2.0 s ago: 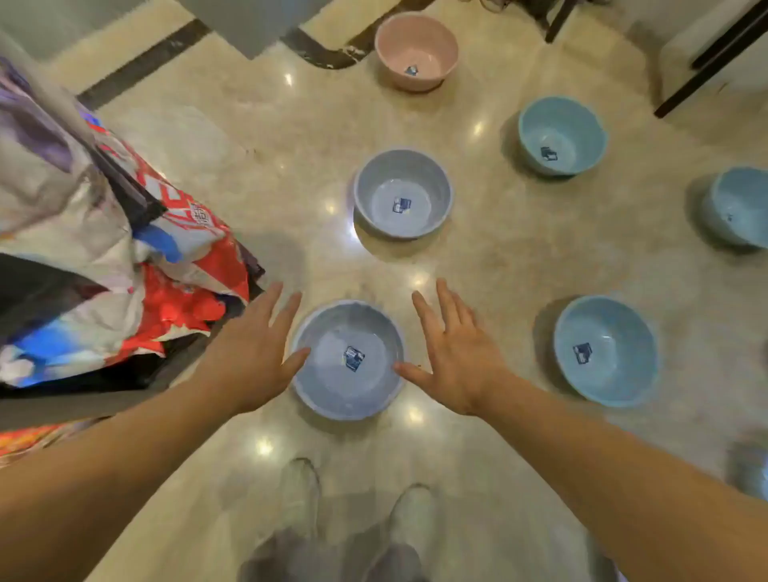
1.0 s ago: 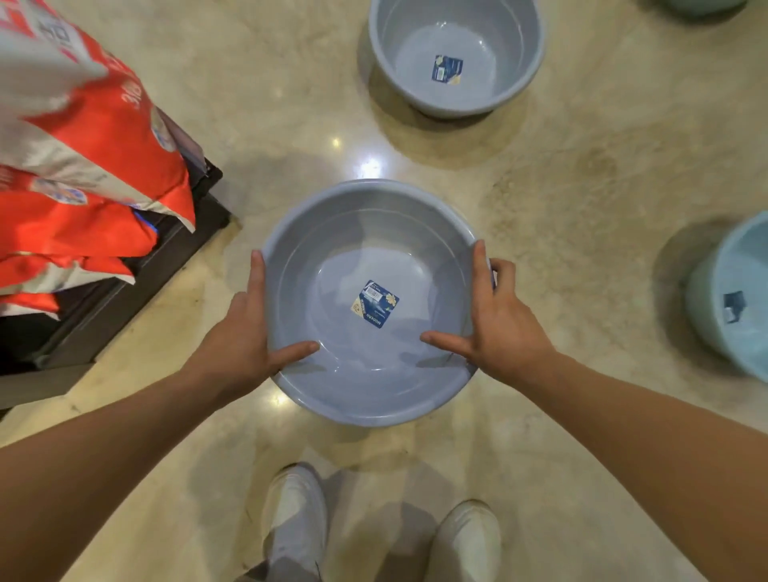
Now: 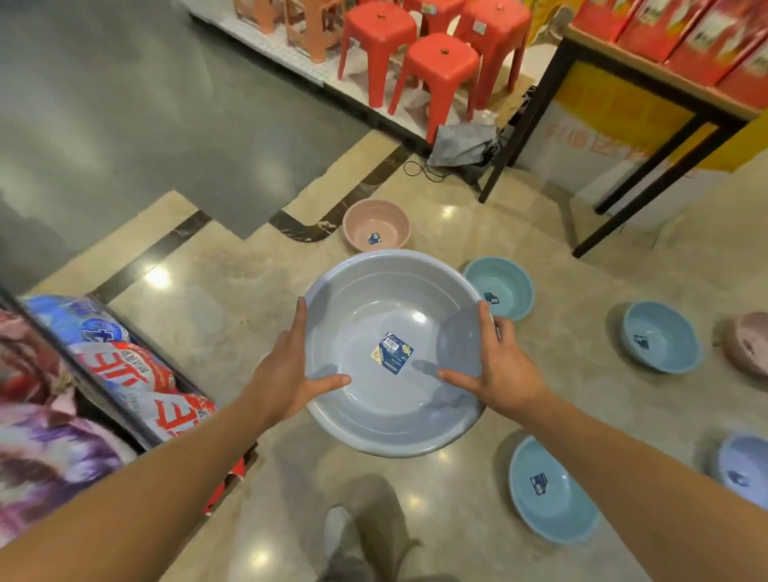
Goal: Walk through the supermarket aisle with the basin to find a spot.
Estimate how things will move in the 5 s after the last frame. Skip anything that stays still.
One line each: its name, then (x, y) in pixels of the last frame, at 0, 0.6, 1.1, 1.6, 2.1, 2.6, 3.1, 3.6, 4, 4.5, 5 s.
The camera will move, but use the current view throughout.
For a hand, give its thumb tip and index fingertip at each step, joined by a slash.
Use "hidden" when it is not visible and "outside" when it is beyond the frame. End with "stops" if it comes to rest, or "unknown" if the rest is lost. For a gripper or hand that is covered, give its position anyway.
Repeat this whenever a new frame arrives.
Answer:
gray plastic basin: (394, 353) (388, 305) (372, 327) (370, 350) (372, 350) (369, 272) (353, 57) outside (394, 23) (385, 143) (376, 212)
left hand: (350, 381)/(300, 293) (362, 321)/(322, 276) (352, 345)/(326, 309) (349, 363)/(328, 334) (353, 363)/(331, 336) (341, 279)/(314, 251) (306, 76)/(260, 28) (339, 17)/outside (361, 40)/(323, 8) (363, 152)/(341, 129) (356, 221)/(342, 202)
right hand: (439, 373)/(488, 300) (416, 318)/(444, 274) (395, 335)/(415, 305) (392, 355)/(408, 333) (392, 359)/(407, 332) (392, 284)/(420, 248) (397, 79)/(451, 30) (418, 12)/outside (425, 37)/(458, 8) (403, 152)/(430, 130) (389, 220)/(411, 203)

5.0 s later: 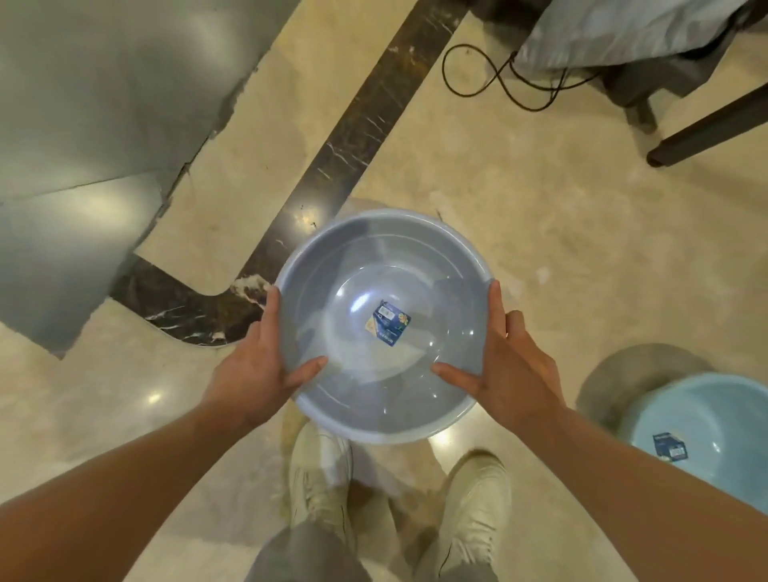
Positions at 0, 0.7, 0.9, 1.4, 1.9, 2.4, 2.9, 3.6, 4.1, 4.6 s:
gray plastic basin: (384, 325) (388, 319) (411, 330) hidden hidden hidden hidden outside (746, 487) outside
left hand: (325, 358)/(271, 284) (353, 352)/(290, 280) (364, 356)/(298, 267) unknown
right hand: (434, 366)/(503, 280) (421, 366)/(492, 285) (447, 376)/(539, 289) unknown

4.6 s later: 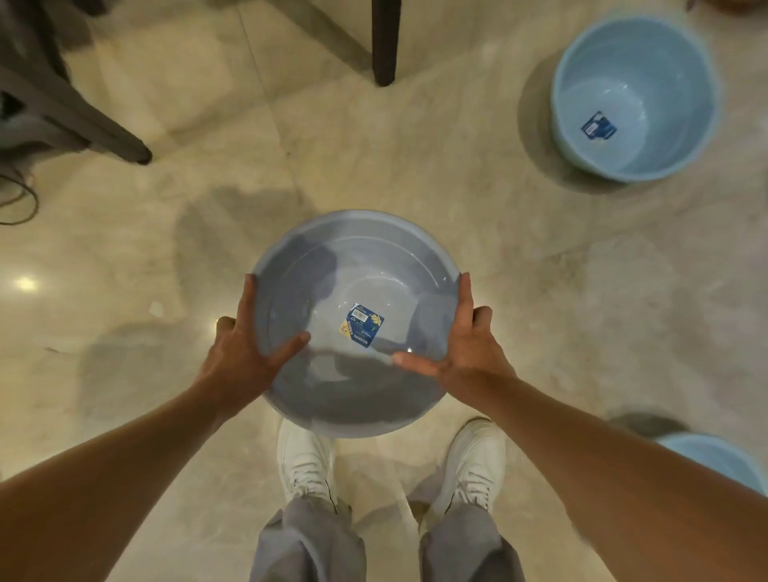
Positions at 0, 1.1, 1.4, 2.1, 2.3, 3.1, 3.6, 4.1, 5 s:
gray plastic basin: (358, 323) hidden hidden hidden outside (677, 76) (656, 88) outside hidden

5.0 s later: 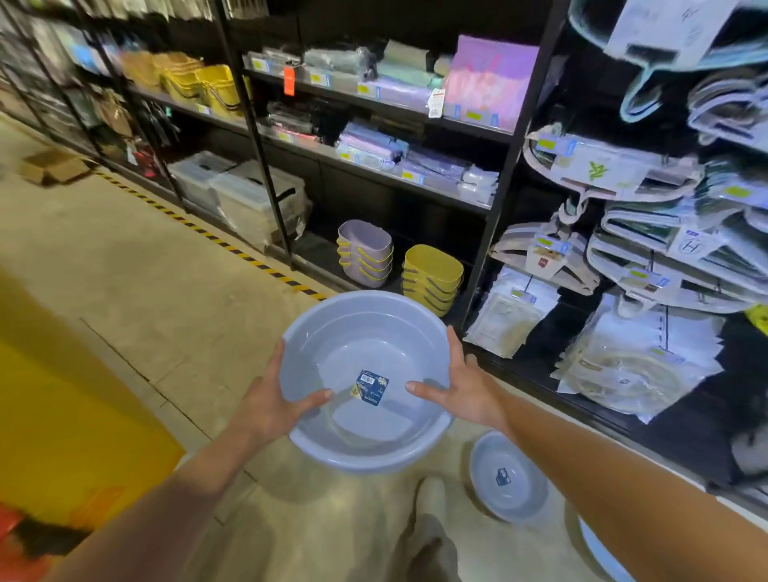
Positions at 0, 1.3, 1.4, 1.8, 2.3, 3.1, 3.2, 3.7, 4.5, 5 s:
gray plastic basin: (367, 379) (380, 367) (379, 379) (378, 400) (378, 399) (451, 260) (472, 253) (596, 303) (643, 369) (572, 438)
left hand: (333, 391)/(280, 336) (367, 376)/(344, 354) (366, 389)/(346, 366) (367, 409)/(346, 389) unknown
right hand: (407, 382)/(452, 323) (395, 375)/(418, 353) (394, 388)/(416, 366) (393, 409)/(412, 388) (391, 407)/(412, 387) (472, 271)/(522, 252) (495, 264)/(554, 250) (621, 323)/(714, 343) (637, 392)/(694, 462) (565, 451)/(590, 506)

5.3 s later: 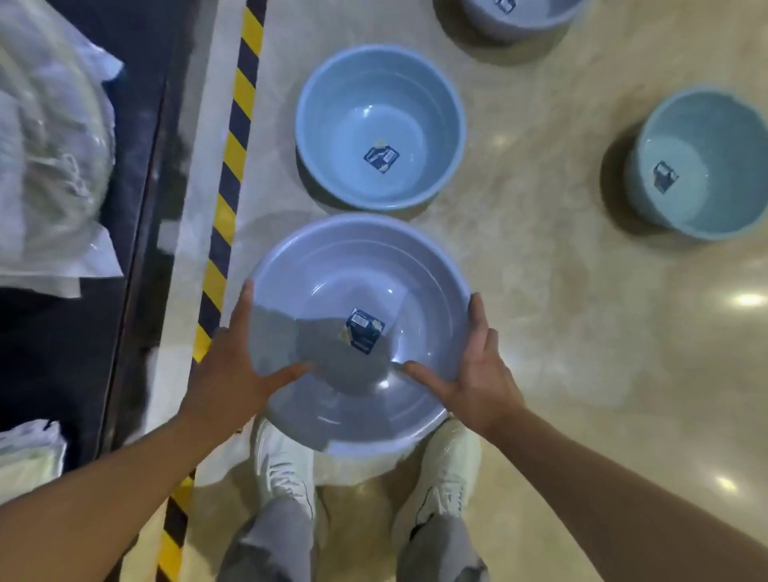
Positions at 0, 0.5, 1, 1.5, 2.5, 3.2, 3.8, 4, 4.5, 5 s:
gray plastic basin: (360, 334) (369, 346) (368, 345) (380, 276) hidden outside (410, 15) (400, 62) (391, 91) outside
left hand: (314, 364)/(251, 273) (330, 378)/(279, 307) (334, 373)/(279, 302) (315, 291)/(224, 168) unknown
right hand: (406, 364)/(481, 292) (403, 381)/(460, 321) (402, 371)/(462, 316) (448, 306)/(561, 205) unknown

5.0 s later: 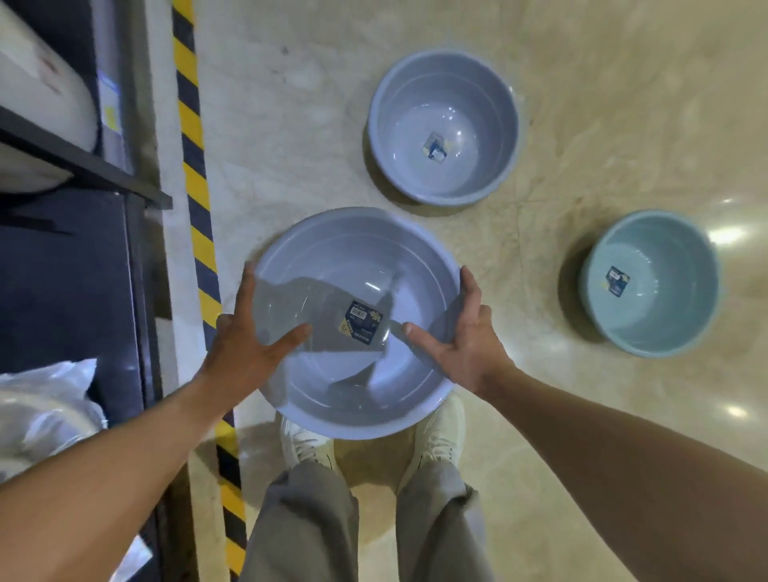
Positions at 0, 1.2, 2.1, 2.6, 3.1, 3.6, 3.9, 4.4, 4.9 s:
gray plastic basin: (358, 323) hidden outside (692, 295) (688, 289) outside hidden hidden hidden

